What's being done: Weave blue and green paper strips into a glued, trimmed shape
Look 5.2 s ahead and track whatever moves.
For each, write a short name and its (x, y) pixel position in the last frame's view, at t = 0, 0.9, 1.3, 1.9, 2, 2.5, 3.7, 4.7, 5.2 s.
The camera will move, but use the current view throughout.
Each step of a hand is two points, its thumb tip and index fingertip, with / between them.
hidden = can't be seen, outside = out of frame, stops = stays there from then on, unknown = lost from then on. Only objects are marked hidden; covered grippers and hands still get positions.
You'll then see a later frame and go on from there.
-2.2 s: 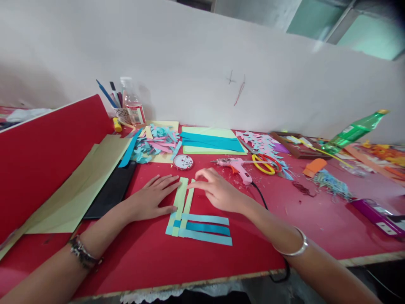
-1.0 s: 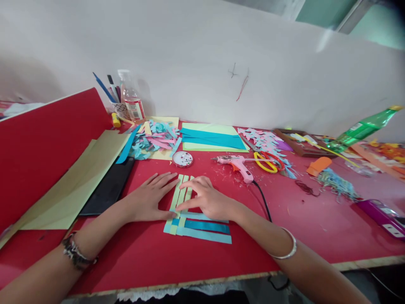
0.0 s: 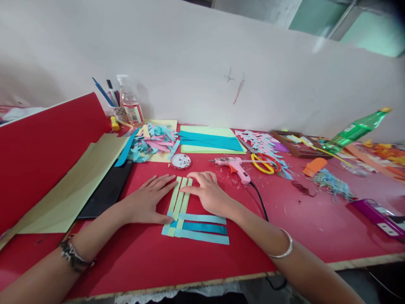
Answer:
right hand: (198, 189)/(180, 190) (202, 187)/(183, 182) (201, 186)/(183, 183) (198, 188)/(180, 188) (195, 194)/(176, 198) (193, 192)/(178, 196) (189, 196)/(192, 197) (238, 175)/(242, 177) (245, 158)/(243, 162)

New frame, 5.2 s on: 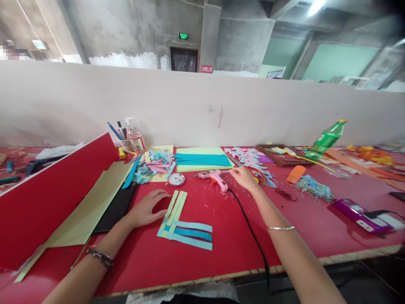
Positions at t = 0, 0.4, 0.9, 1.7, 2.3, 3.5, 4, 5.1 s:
woven blue and green paper strips: (174, 223) (174, 223) (174, 223) (174, 223) (176, 225) (162, 179) (163, 180) (165, 182)
scissors with red and yellow handles: (244, 170) (243, 171) (253, 168) (240, 168) (224, 169) (213, 184) (204, 199) (205, 196)
left hand: (167, 210)/(171, 197) (164, 209)/(168, 196) (163, 209)/(168, 197) (171, 230)/(160, 215) (171, 232)/(166, 212) (159, 179)/(160, 179) (159, 180)/(157, 181) (161, 183)/(159, 179)
right hand: (232, 173)/(232, 176) (251, 178)/(252, 175) (265, 171)/(262, 169) unknown

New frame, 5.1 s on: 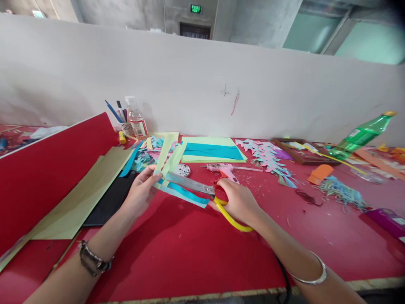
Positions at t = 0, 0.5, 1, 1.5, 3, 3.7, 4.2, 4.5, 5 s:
woven blue and green paper strips: (166, 175) (167, 175) (168, 176) (170, 178) (178, 176) (174, 175) stops
scissors with red and yellow handles: (215, 193) (214, 193) (216, 189) (221, 183) (215, 192) stops
left hand: (162, 174)/(160, 169) (164, 174)/(162, 164) (164, 174)/(163, 162) (166, 177)/(166, 164) (177, 184)/(176, 189) (171, 178)/(169, 183) (172, 178)/(171, 183) (170, 177)/(170, 186) (169, 177)/(169, 187)
right hand: (211, 201)/(216, 189) (212, 199)/(216, 189) (213, 195)/(220, 185) (219, 189)/(225, 182) (213, 196)/(217, 186) (213, 197)/(219, 187) stops

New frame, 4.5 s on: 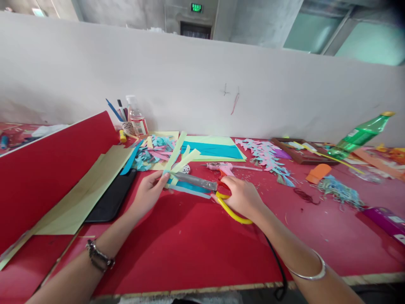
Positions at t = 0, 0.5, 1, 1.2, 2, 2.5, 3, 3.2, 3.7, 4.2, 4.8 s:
woven blue and green paper strips: (172, 174) (172, 174) (172, 173) (170, 171) (144, 158) (160, 164) (162, 164) (162, 164) (162, 164) stops
scissors with red and yellow handles: (216, 188) (216, 188) (216, 188) (217, 186) (225, 178) (221, 182) (215, 186) stops
green paper strip offcut: hidden hidden (187, 188) (180, 193) (155, 197) (170, 183) (177, 180) (176, 181) (176, 182) (173, 182) (177, 176)
left hand: (170, 175)/(170, 183) (170, 175)/(169, 185) (171, 174)/(170, 183) (167, 173)/(168, 178) (143, 160)/(141, 165) (160, 172)/(157, 173) (162, 175)/(158, 173) (165, 176)/(162, 173) (168, 174)/(165, 173) (167, 173)/(166, 173) (169, 174)/(171, 176)
right hand: (213, 194)/(220, 186) (213, 194)/(220, 186) (213, 194)/(221, 188) (215, 191)/(223, 187) (221, 183)/(229, 185) (216, 188)/(225, 184) (211, 192)/(219, 184) (210, 194)/(218, 184) (210, 195)/(216, 185) (211, 196)/(217, 187) (212, 195)/(219, 187)

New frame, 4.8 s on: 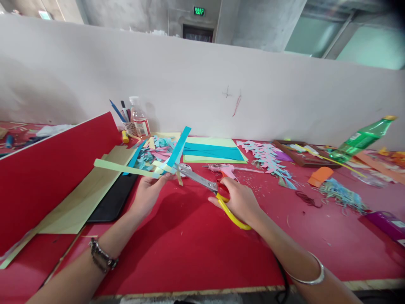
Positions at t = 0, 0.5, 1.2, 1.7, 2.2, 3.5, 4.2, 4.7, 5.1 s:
woven blue and green paper strips: (163, 168) (167, 169) (167, 171) (168, 171) (167, 170) (145, 159) (143, 155) (139, 154) (121, 145)
scissors with red and yellow handles: (216, 189) (216, 190) (215, 190) (216, 191) (215, 191) (224, 194) (215, 212) stops
green paper strip offcut: (179, 177) (188, 184) (194, 180) (192, 174) (191, 174) (177, 158) (181, 155) hidden hidden
left hand: (171, 175)/(173, 177) (176, 180)/(178, 180) (177, 179)/(177, 180) (176, 178)/(178, 179) (176, 178)/(177, 180) (155, 166)/(154, 167) (149, 164)/(148, 165) (143, 162)/(141, 163) (120, 156)/(120, 164)
right hand: (214, 196)/(221, 188) (214, 197)/(219, 189) (213, 196)/(220, 190) (213, 196)/(222, 192) (211, 196)/(221, 193) (222, 204)/(228, 196) (210, 191)/(206, 187) (174, 153)/(173, 158) (169, 160)/(173, 158)

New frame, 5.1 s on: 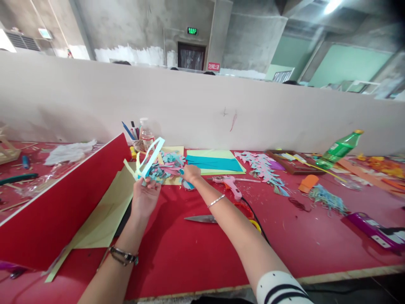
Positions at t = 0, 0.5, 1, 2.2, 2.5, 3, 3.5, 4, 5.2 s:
woven blue and green paper strips: (144, 166) (140, 169) (147, 170) (188, 207) (190, 205) (199, 189) (177, 194) (180, 204) (177, 187)
dark blue paper strip offcut: (187, 179) (182, 162) hidden hidden hidden hidden hidden hidden hidden
left hand: (143, 175)/(143, 182) (140, 179)/(140, 187) (144, 180)/(143, 188) (186, 195)/(184, 198) (186, 195)/(184, 198) (185, 196)/(188, 183) (179, 200)/(197, 191) (179, 204)/(197, 211) (177, 187)/(179, 191)
right hand: (178, 174)/(181, 171) (176, 160)/(179, 161) (173, 152)/(177, 146) (239, 202)/(206, 181) (207, 198)/(197, 201) (203, 203)/(198, 205) (191, 234)/(180, 225) (200, 197)/(198, 197) (202, 200)/(200, 199)

